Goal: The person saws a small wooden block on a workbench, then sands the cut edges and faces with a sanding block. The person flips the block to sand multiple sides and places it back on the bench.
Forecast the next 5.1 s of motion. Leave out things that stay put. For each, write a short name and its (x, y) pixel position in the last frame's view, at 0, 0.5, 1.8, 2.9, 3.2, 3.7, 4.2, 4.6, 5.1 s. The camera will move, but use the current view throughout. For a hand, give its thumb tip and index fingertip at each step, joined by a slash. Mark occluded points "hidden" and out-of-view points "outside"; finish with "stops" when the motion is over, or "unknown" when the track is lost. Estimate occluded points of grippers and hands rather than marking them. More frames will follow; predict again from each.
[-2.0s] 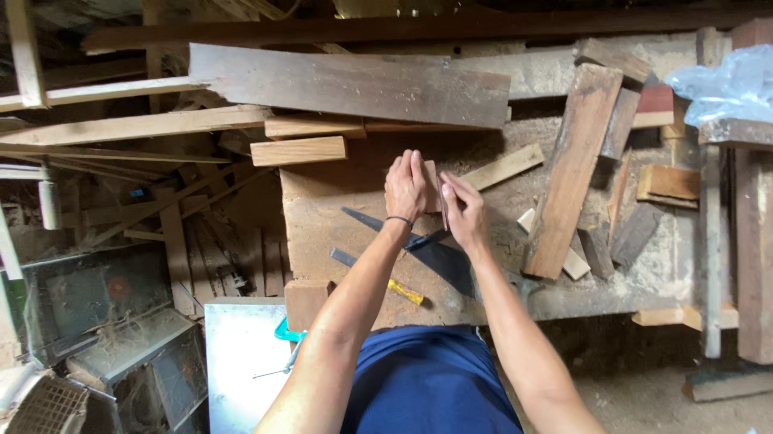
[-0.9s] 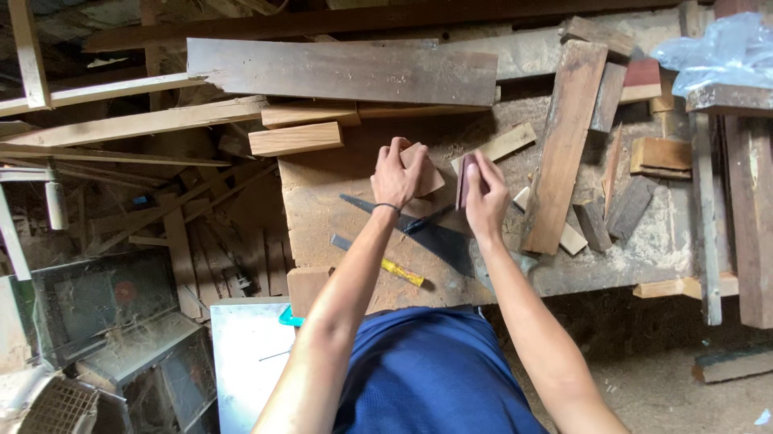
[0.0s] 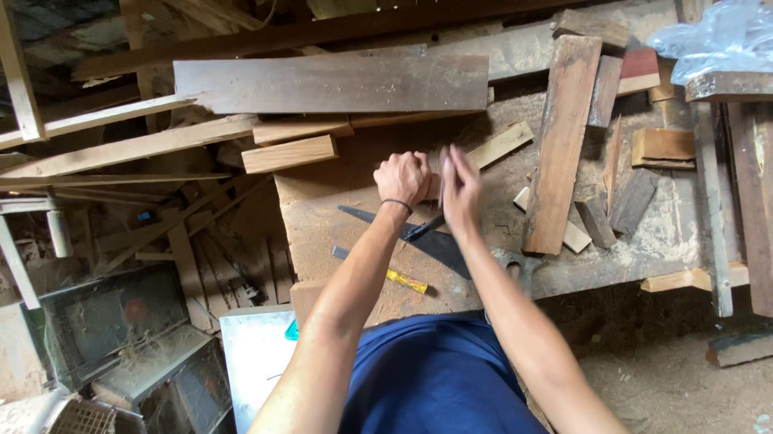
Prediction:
maroon sanding block: (444, 178) (442, 197) (441, 172) (442, 176) (443, 179) (446, 175) (439, 191) (437, 191) (443, 156)
right hand: (447, 165)/(450, 151) (447, 184)/(450, 171) (445, 159)/(446, 147) (446, 164)/(446, 153) (443, 167)/(445, 155) (447, 166)/(451, 152) (440, 173)/(445, 158) (440, 168)/(445, 153) (445, 148)/(450, 138)

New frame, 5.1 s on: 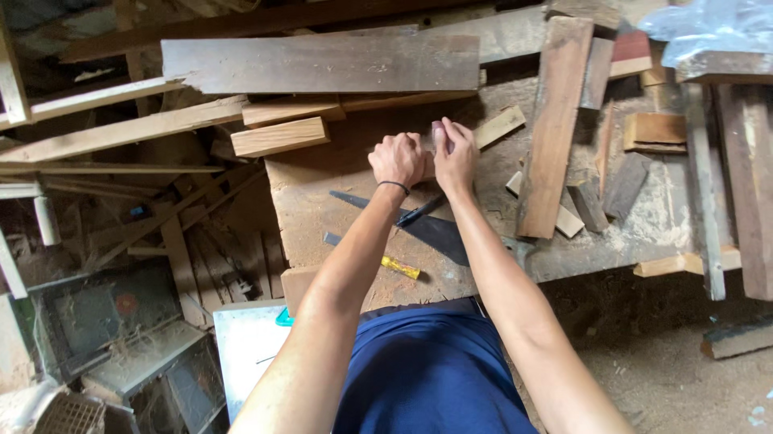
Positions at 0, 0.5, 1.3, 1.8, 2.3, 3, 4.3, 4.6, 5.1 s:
small wooden block: (426, 164) (421, 185) (401, 162) (394, 165) (402, 160) stops
maroon sanding block: (437, 139) (479, 188) (424, 171) (404, 175) (406, 141) (417, 164) (412, 163) (403, 138) (419, 165)
left hand: (412, 133)/(408, 147) (439, 175)/(392, 129) (387, 137)/(382, 157) stops
right hand: (439, 130)/(445, 119) (487, 172)/(492, 156) (427, 160)/(430, 141) (403, 171)/(406, 152) (405, 123)/(406, 110) (415, 152)/(411, 139) (415, 149)/(412, 137) (401, 123)/(402, 110) (411, 149)/(413, 134)

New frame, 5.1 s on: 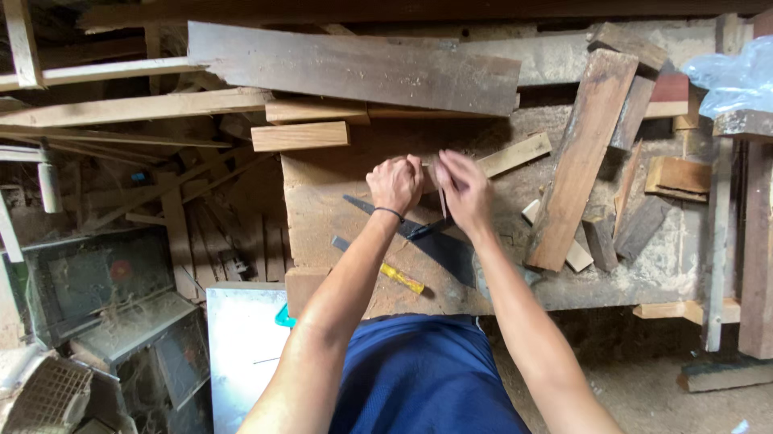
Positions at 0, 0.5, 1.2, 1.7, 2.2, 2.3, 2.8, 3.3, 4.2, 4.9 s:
small wooden block: (426, 178) (423, 179) (425, 177) (431, 179) (412, 188) (416, 180) (426, 170) (428, 189) (417, 187) (416, 185)
maroon sanding block: (442, 187) (434, 191) (439, 192) (460, 206) (492, 208) (497, 208) (479, 193) (469, 192) (433, 165) (436, 181)
left hand: (413, 153)/(408, 173) (415, 155)/(411, 174) (413, 153)/(408, 173) (424, 150)/(415, 171) (418, 180)/(401, 192) (409, 181)/(406, 177) (435, 207)/(399, 150) (412, 216)/(418, 161) (425, 214)/(408, 160) (415, 207)/(409, 161)
right hand: (438, 169)/(441, 154) (433, 172)/(439, 158) (441, 172)/(442, 159) (467, 189)/(469, 176) (489, 205)/(500, 177) (495, 203)/(505, 177) (473, 192)/(487, 162) (461, 188)/(475, 164) (429, 165)/(437, 147) (440, 172)/(446, 154)

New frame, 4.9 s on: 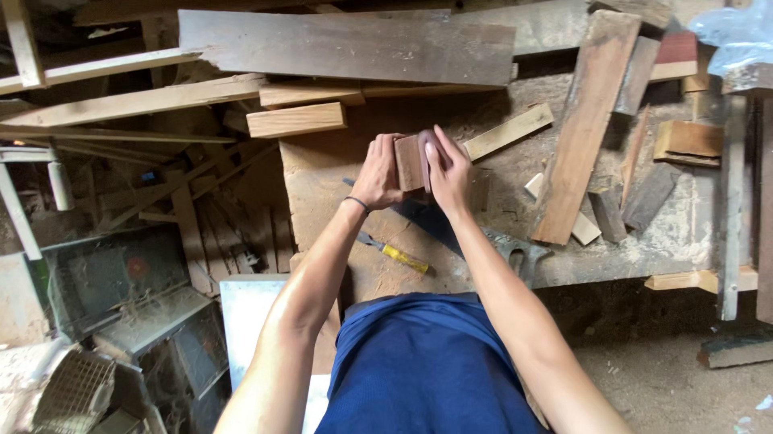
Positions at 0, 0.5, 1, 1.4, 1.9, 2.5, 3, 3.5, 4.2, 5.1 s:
small wooden block: (408, 163) (405, 163) (403, 163) (406, 164) (431, 177) (435, 175) (436, 175) (435, 172) stops
maroon sanding block: (428, 157) (420, 138) (417, 142) (419, 134) (454, 187) (458, 184) (456, 177) (459, 157) (468, 154) (460, 166)
left hand: (408, 185)/(399, 138) (409, 187)/(396, 133) (405, 190)/(396, 136) (407, 189)/(396, 137) (430, 199)/(428, 145) (430, 201)/(431, 144) (428, 201)/(431, 144) (428, 199)/(429, 142) stops
right hand: (431, 147)/(437, 129) (421, 125)/(424, 106) (417, 134)/(419, 113) (410, 134)/(418, 112) (440, 187)/(456, 164) (449, 183)/(458, 166) (452, 175)/(458, 161) (449, 155)/(459, 136) (462, 149)/(471, 128) (454, 169)/(467, 144)

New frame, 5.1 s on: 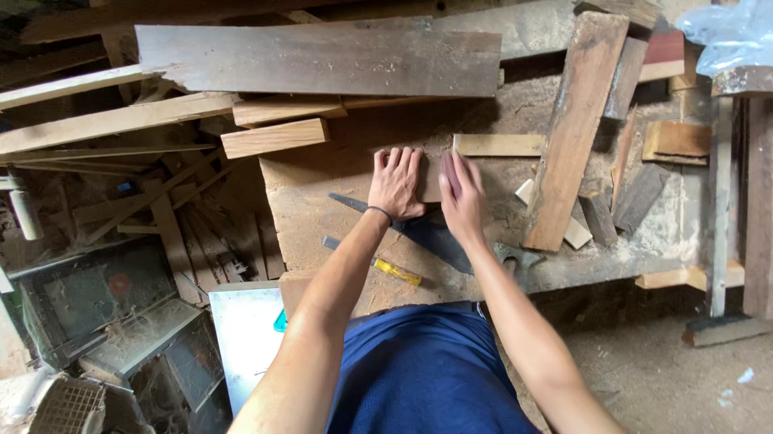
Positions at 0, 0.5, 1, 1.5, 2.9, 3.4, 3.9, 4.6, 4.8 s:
small wooden block: (428, 177) (426, 177) (425, 178) (426, 174) (422, 157) (424, 168) (430, 159) stops
maroon sanding block: (449, 174) (445, 179) (443, 183) (445, 152) (479, 174) (464, 171) (456, 174) (450, 142) (449, 167)
left hand: (422, 203)/(417, 150) (420, 204)/(415, 150) (422, 206)/(417, 150) (422, 201)/(413, 145) (428, 189)/(401, 132) (427, 167)/(409, 129) (425, 115)/(415, 135) stops
right hand: (444, 178)/(456, 151) (438, 183)/(449, 155) (436, 186)/(445, 161) (440, 154)/(448, 129) (477, 173)/(487, 141) (460, 170)/(471, 140) (450, 175)/(463, 147) (447, 142)/(454, 117) (448, 168)/(452, 146)

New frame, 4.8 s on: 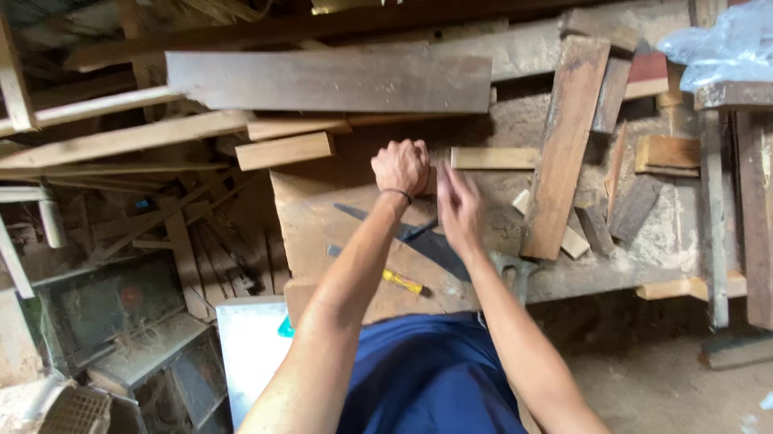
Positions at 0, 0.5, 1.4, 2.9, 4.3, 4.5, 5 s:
maroon sanding block: (444, 187) (444, 163) (445, 216) (439, 186) (427, 148) (439, 185) (435, 191)
left hand: (419, 142)/(411, 156) (419, 141)/(412, 157) (422, 136)/(410, 151) (410, 144)/(401, 160) (404, 138)/(401, 156) stops
right hand: (443, 187)/(447, 167) (438, 162)/(442, 139) (451, 209)/(452, 190) (438, 186)/(443, 162) (425, 148)/(429, 127) (432, 187)/(437, 162) (431, 192)/(434, 167)

